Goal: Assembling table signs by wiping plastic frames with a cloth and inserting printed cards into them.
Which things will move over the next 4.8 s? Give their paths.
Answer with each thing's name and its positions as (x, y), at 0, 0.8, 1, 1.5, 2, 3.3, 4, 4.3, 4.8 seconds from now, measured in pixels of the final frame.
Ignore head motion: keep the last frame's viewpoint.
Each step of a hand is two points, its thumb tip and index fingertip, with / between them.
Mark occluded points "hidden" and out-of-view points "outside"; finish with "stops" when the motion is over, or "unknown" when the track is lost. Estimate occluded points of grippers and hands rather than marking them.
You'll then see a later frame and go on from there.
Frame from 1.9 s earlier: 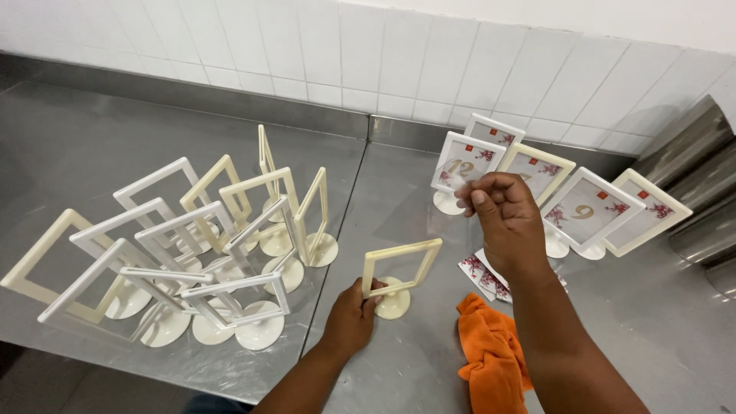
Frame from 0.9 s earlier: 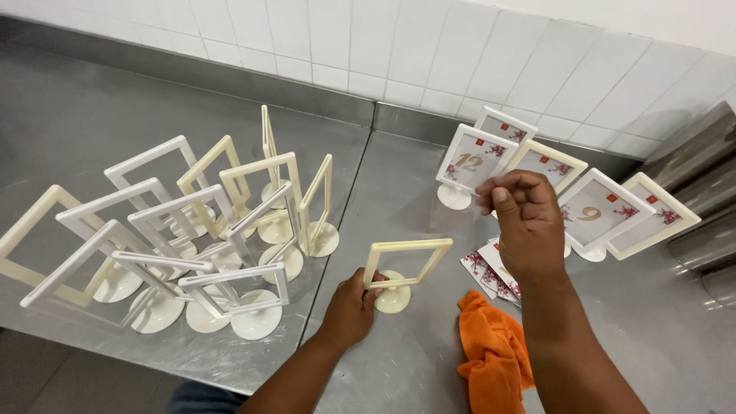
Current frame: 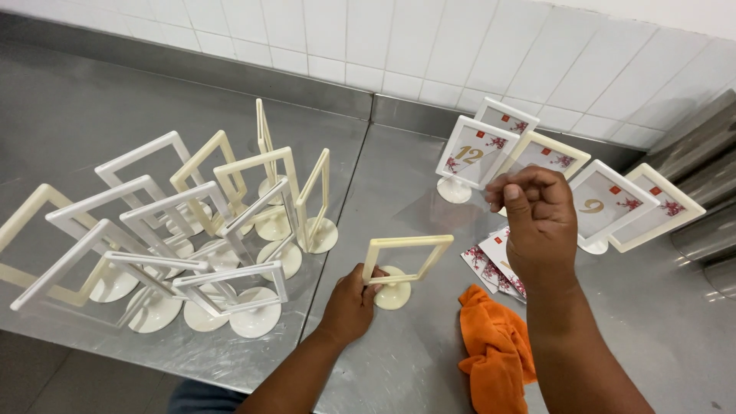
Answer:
clear plastic sheet: (443, 219) (420, 226) (407, 240) (399, 261) (398, 249) stops
VIP printed card: (504, 252) (504, 252) (504, 252) (504, 252) (504, 252) (525, 250) (567, 258) (540, 269) (500, 291)
left hand: (374, 283)/(384, 277) (376, 283)/(382, 277) (376, 284)/(383, 277) (377, 283)/(383, 274) (379, 286)/(384, 277) (371, 276)/(369, 261) (372, 298)/(355, 272) (466, 345)/(455, 295) (475, 289)/(503, 285)
right hand: (512, 187)/(516, 183) (463, 205)/(459, 202) (439, 226)/(427, 225) (420, 271)/(418, 229) unknown

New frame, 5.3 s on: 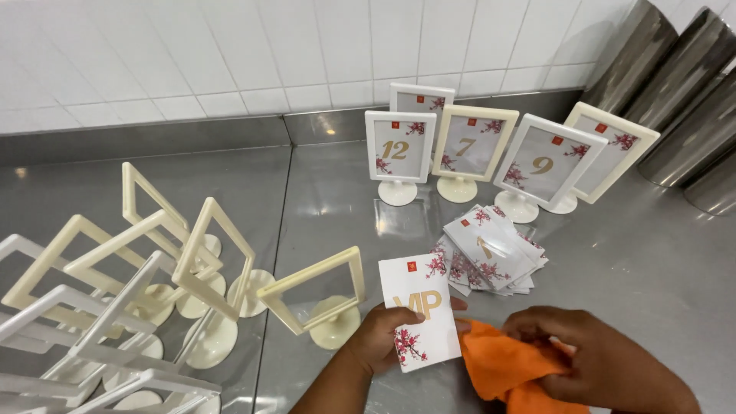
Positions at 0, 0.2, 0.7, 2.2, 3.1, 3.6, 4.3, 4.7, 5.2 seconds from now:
orange cloth: (514, 368) (530, 338) (420, 334) (444, 327) (427, 346) (422, 339) (422, 343) (425, 341) (435, 331)
left hand: (423, 322)/(458, 304) (421, 303)/(449, 299) (399, 300)/(438, 290) (403, 282)/(455, 292) (383, 275)/(440, 289) (383, 279)/(434, 289) (390, 279)/(444, 287) (387, 276)/(439, 287) (400, 285)/(444, 294)
right hand: (550, 375)/(503, 341) (556, 324)/(552, 289) (398, 350)/(395, 322) (431, 315)/(434, 284) (404, 377)/(390, 350) (393, 364)/(386, 329) (400, 373)/(386, 341) (397, 356)/(392, 321) (418, 322)/(422, 285)

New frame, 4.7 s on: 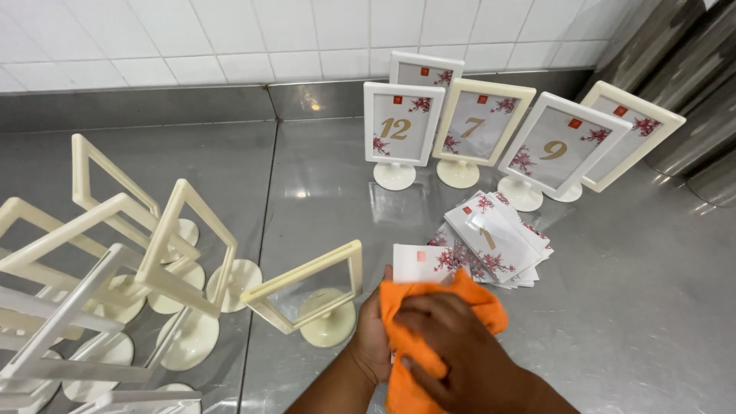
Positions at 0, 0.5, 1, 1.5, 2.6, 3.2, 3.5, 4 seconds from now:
VIP printed card: (423, 297) (430, 305) (439, 310) (427, 303) (433, 305) (442, 313) (420, 290) (424, 292)
orange cloth: (430, 334) (441, 323) (435, 312) (437, 312) (436, 300) (446, 306) (427, 334) (430, 335)
left hand: (391, 266)/(448, 278) (405, 275)/(452, 285) (412, 278)/(461, 287) (400, 273)/(452, 279) (402, 272)/(455, 284) (406, 276)/(457, 280) (390, 267)/(443, 275) (393, 262)/(448, 272)
right hand: (405, 355)/(399, 316) (427, 317)/(431, 276) (437, 305)/(443, 265) (438, 307)/(443, 269) (439, 302)/(446, 260) (450, 300)/(456, 257) (416, 362)/(398, 324) (423, 336)/(403, 309)

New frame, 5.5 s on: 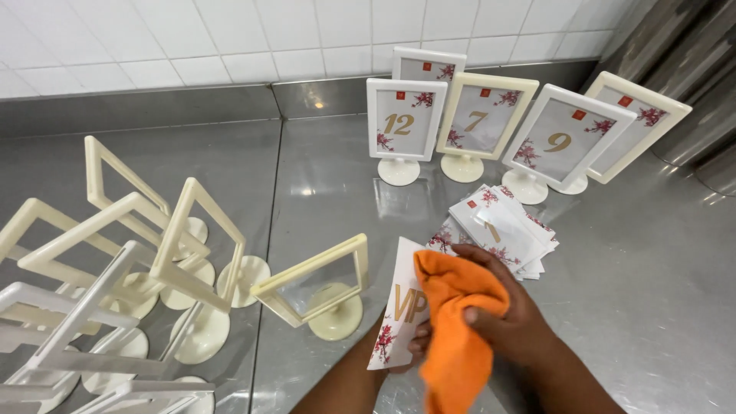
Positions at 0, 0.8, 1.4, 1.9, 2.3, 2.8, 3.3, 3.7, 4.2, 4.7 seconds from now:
VIP printed card: (404, 304) (439, 299) (446, 308) (441, 304) (419, 287) (415, 281) (425, 285) (443, 309) (439, 303) (429, 290)
orange cloth: (458, 320) (470, 281) (452, 267) (460, 267) (440, 329) (425, 330) (437, 292) (451, 276) (457, 285) (451, 304)
left hand: (408, 271)/(431, 295) (429, 288)/(457, 277) (411, 277)/(455, 279) (408, 272)/(452, 271) (385, 262)/(437, 259) (377, 257)/(430, 256) (390, 261)/(438, 257) (410, 272)/(461, 275) (399, 265)/(460, 270) (389, 260)/(450, 263)
right hand: (468, 310)/(460, 251) (485, 269)/(507, 245) (462, 296)/(454, 256) (474, 296)/(461, 252) (437, 351)/(416, 326) (421, 354)/(403, 331) (429, 333)/(409, 289) (458, 299)/(451, 259) (457, 308)/(450, 272) (438, 340)/(428, 312)

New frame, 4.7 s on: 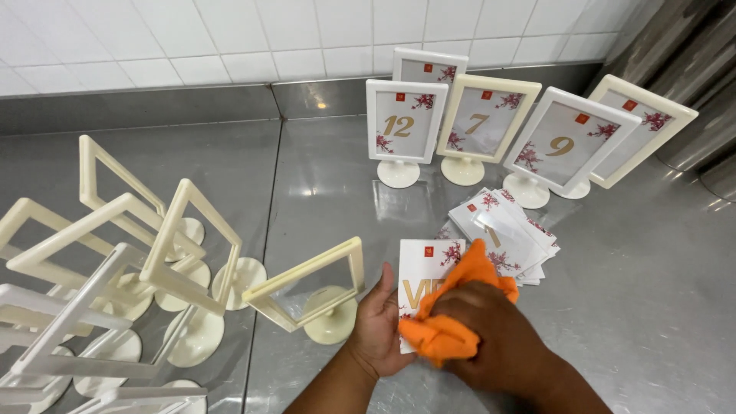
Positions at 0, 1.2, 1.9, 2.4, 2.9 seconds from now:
VIP printed card: (430, 296) (444, 325) (416, 297) (415, 294) (421, 294)
orange cloth: (453, 310) (445, 294) (441, 297) (444, 303) (445, 297)
left hand: (390, 265)/(453, 269) (414, 277)/(469, 285) (368, 260)/(438, 269) (369, 260)/(435, 262) (379, 261)/(441, 265)
right hand: (439, 347)/(429, 318) (448, 302)/(438, 265) (418, 360)/(401, 328) (419, 364)/(404, 333) (426, 347)/(408, 312)

